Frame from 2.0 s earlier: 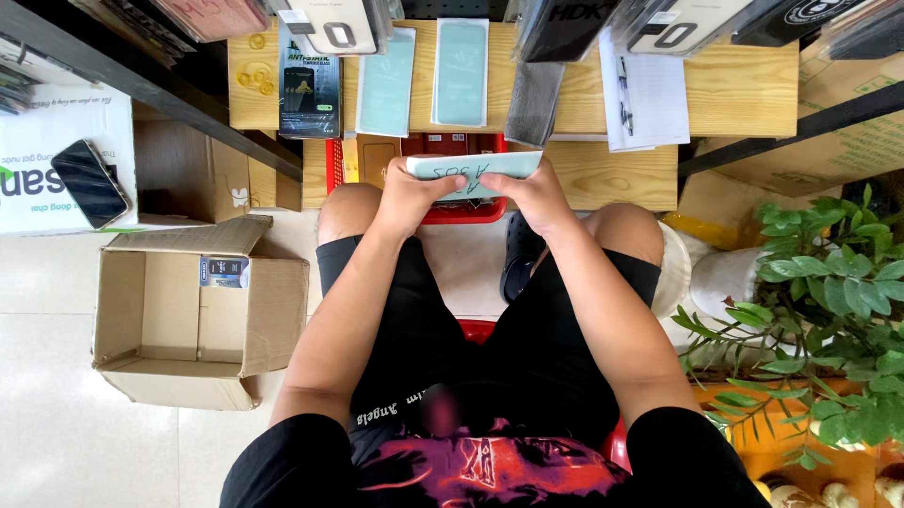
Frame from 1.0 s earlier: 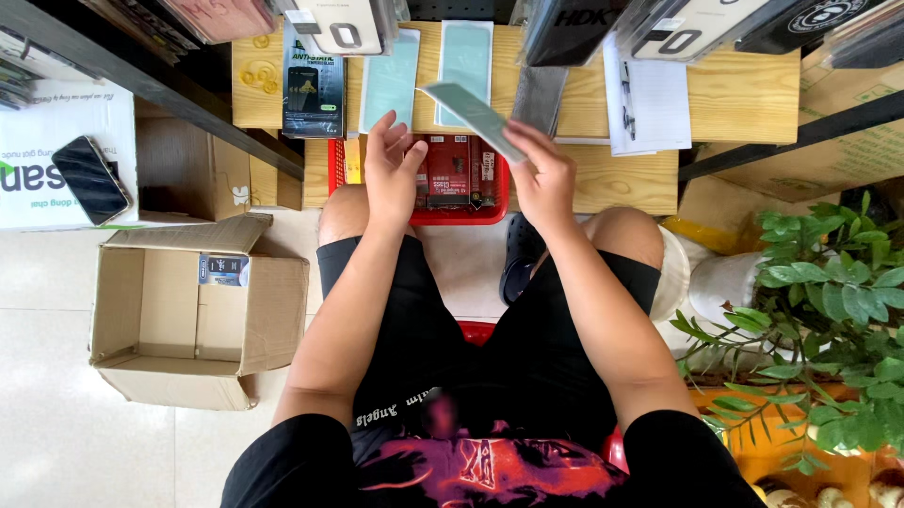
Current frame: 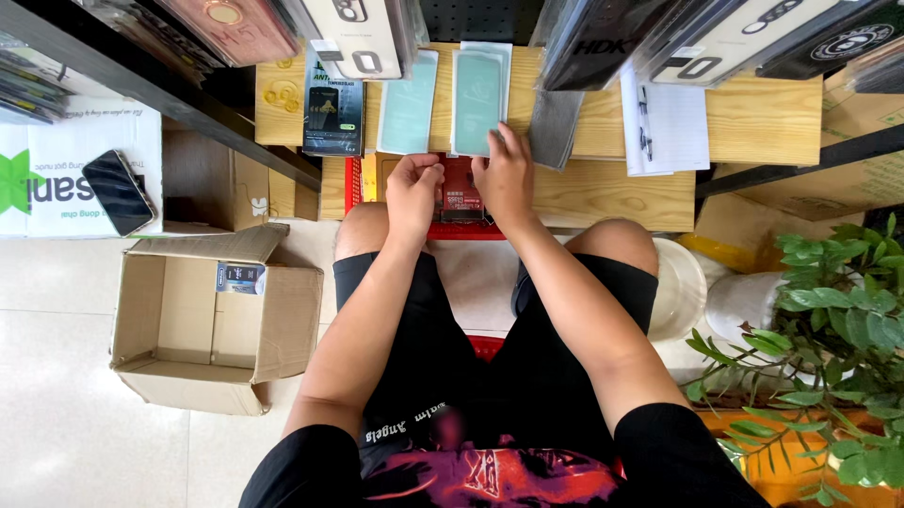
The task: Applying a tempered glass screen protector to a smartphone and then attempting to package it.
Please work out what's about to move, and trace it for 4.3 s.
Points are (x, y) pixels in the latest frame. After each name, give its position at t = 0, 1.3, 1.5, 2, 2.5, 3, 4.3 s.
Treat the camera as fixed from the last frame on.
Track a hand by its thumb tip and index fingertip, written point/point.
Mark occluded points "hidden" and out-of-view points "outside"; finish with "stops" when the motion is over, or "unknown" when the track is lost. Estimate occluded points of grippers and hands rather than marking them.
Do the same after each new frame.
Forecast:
translucent white protector sleeve: (407, 104) (405, 106) (406, 105) (463, 143) (497, 152) (455, 201) (532, 267)
left hand: (437, 166)/(439, 160) (403, 135)/(399, 158) (399, 140)/(401, 155) (453, 179)/(446, 180) (443, 175)/(454, 172) (421, 173)/(482, 164) (530, 247)/(550, 255)
right hand: (481, 155)/(488, 136) (499, 159)/(503, 156) (504, 166)/(505, 164) (492, 209)/(491, 202) (514, 203)/(508, 218) (469, 247)/(468, 251) (603, 224)/(542, 166)

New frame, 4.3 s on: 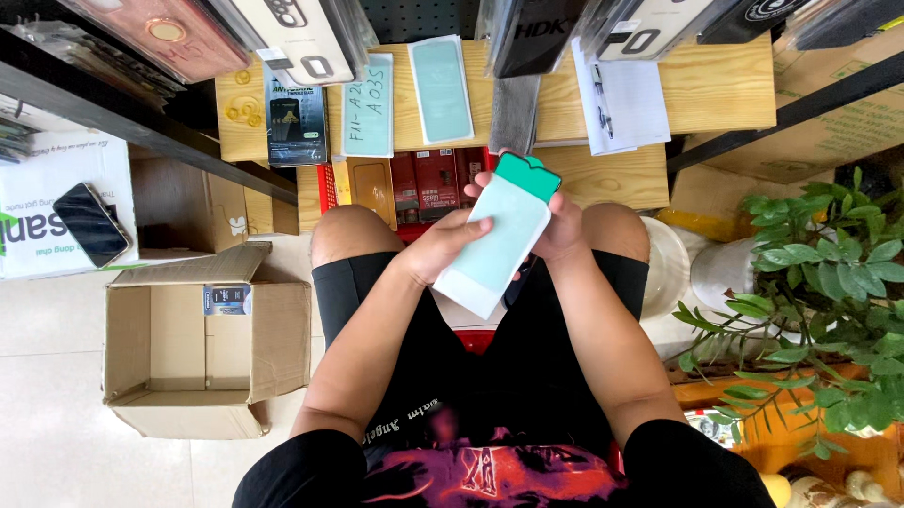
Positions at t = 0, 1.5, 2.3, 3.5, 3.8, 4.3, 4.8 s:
translucent white protector sleeve: (493, 246) (395, 99) (379, 104) stops
tempered glass protector with green backing: (520, 185) (536, 181) (497, 207) (429, 183) (407, 175) (425, 180) (460, 210)
left hand: (494, 230)/(517, 236) (391, 129)/(378, 101) (453, 181)/(499, 196) (393, 171)/(443, 157) (375, 166)/(430, 154) (387, 171)/(440, 160) (439, 188)/(482, 195)
right hand: (562, 199)/(500, 150) (583, 142)/(537, 121) (540, 167)/(514, 133) (434, 248)/(419, 204) (417, 277)/(394, 235) (427, 283)/(400, 245) (468, 235)/(441, 191)

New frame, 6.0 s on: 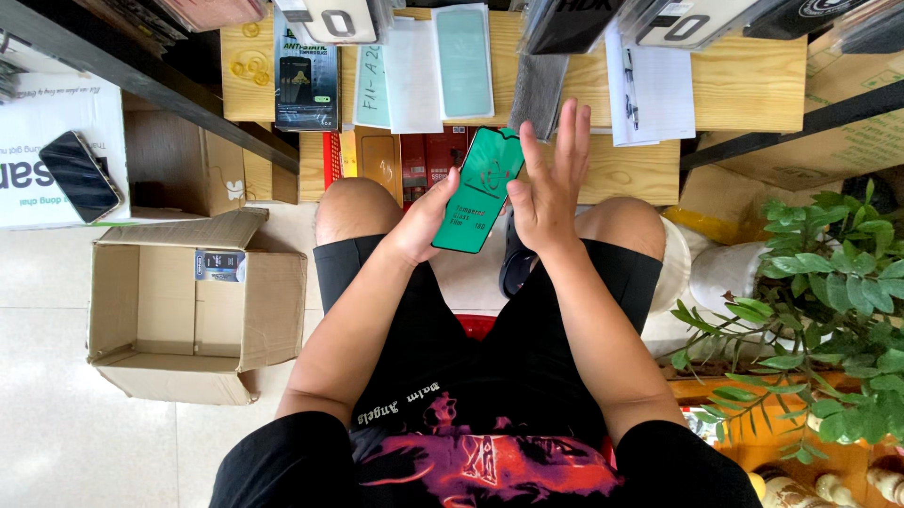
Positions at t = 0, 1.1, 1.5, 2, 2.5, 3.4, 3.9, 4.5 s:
tempered glass protector with green backing: (479, 190) (445, 160) (484, 194) (484, 199) (444, 163) (476, 199) (472, 190) (459, 179)
left hand: (458, 173)/(491, 167) (407, 143)/(463, 133) (463, 175)/(493, 168) (458, 174)/(493, 166) (409, 144)/(464, 134) (460, 174)/(497, 182) (449, 166)/(494, 172) (434, 151)/(455, 138)
right hand: (511, 183)/(521, 123) (446, 259)/(421, 214) (506, 192)/(498, 139) (494, 194)/(493, 134) (429, 257)/(409, 210) (507, 199)/(508, 140) (515, 189)/(519, 128) (495, 220)/(493, 149)

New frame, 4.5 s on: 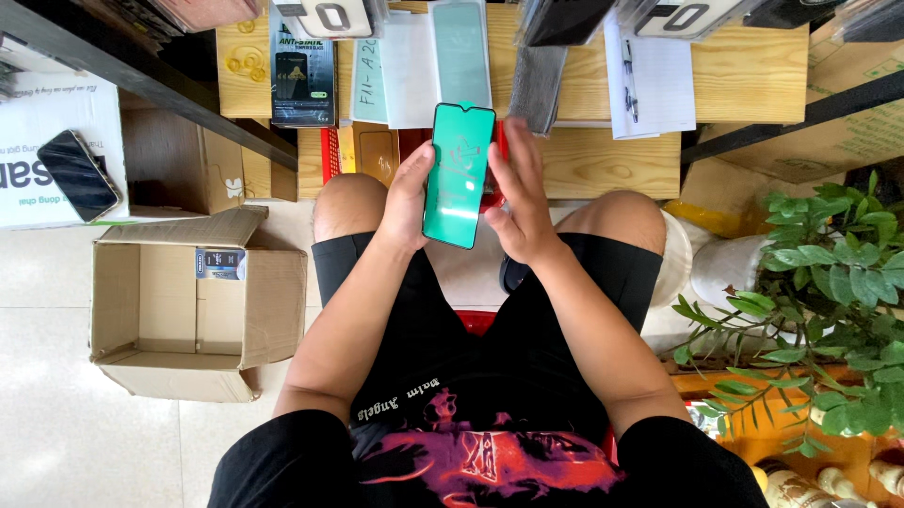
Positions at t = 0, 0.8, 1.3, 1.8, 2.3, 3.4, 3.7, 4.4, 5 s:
tempered glass protector with green backing: (458, 175) (401, 143) (399, 144) (409, 146) (418, 147) (419, 149) (457, 160) (492, 188) (507, 185)
left hand: (432, 146)/(453, 134) (367, 133)/(409, 108) (356, 128)/(406, 105) (369, 133)/(411, 110) (392, 137)/(394, 107) (402, 137)/(397, 106) (446, 159)/(421, 112) (504, 240)/(491, 139) (508, 244)/(503, 151)
right hand: (494, 215)/(491, 144) (463, 255)/(441, 207) (473, 233)/(452, 189) (462, 240)/(447, 193) (453, 255)/(434, 207) (455, 254)/(435, 210) (483, 221)/(456, 180) (521, 186)/(515, 136) (552, 179)/(525, 122)

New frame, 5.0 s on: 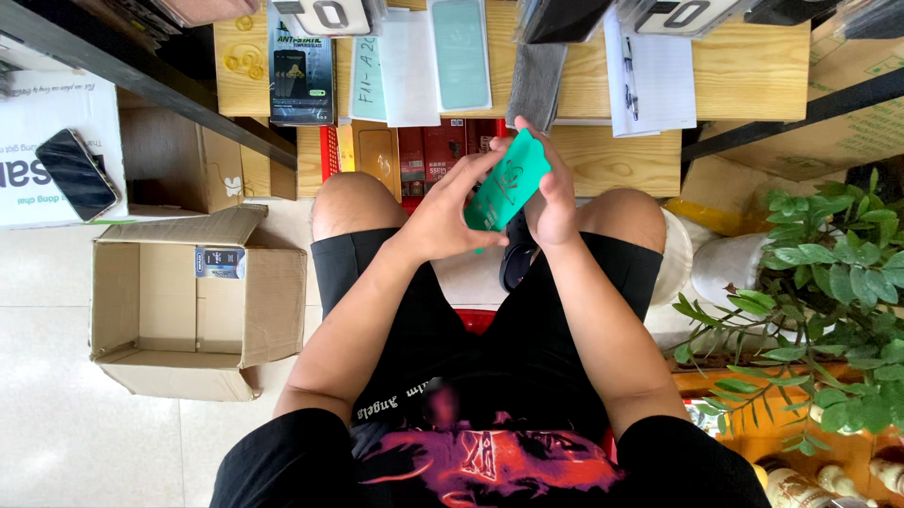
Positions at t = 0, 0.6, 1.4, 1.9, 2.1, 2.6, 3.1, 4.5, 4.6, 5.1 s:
tempered glass protector with green backing: (507, 182) (532, 199) (530, 198) (531, 198) (530, 198) (529, 196) (515, 172) (504, 151) stops
left hand: (508, 241)/(503, 148) (492, 192)/(492, 152) (488, 188)/(487, 161) (490, 191)/(485, 163) (488, 189)/(481, 162) (488, 188)/(479, 163) (504, 193)/(497, 166) (470, 178)/(455, 124) (473, 197)/(462, 122) (451, 184)/(457, 128)
right hand: (552, 177)/(526, 119) (588, 152)/(511, 133) (585, 147)/(511, 133) (587, 151)/(511, 134) (585, 150)/(510, 132) (578, 144)/(511, 126) (569, 132)/(546, 113) (567, 147)/(566, 146) stops

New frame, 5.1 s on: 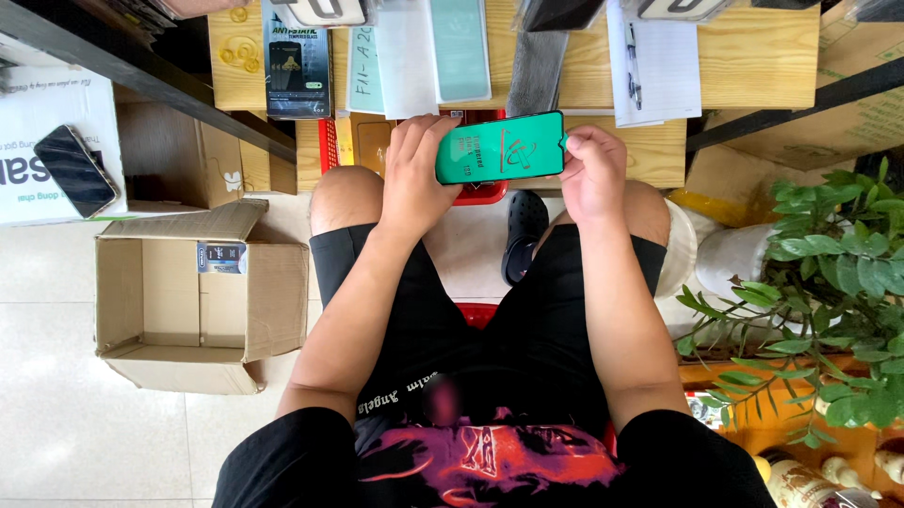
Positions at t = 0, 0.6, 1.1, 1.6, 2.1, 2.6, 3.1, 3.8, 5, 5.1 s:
tempered glass protector with green backing: (500, 148) (509, 162) (520, 173) (520, 180) (517, 165) (512, 149) (511, 148) (510, 145) stops
left hand: (451, 177)/(457, 120) (468, 185)/(471, 132) (479, 193)/(476, 141) (488, 198)/(474, 140) (483, 191)/(464, 133) (485, 186)/(455, 122) (485, 185)/(451, 122) (487, 185)/(451, 120) stops
right hand: (570, 140)/(567, 141) (574, 140)/(574, 149) (560, 145)/(563, 150) (540, 137)/(557, 156) (555, 135)/(552, 142) (591, 114)/(562, 116) (583, 113)/(558, 118) (578, 112)/(555, 123) (569, 115)/(549, 133) (569, 115)/(548, 133)

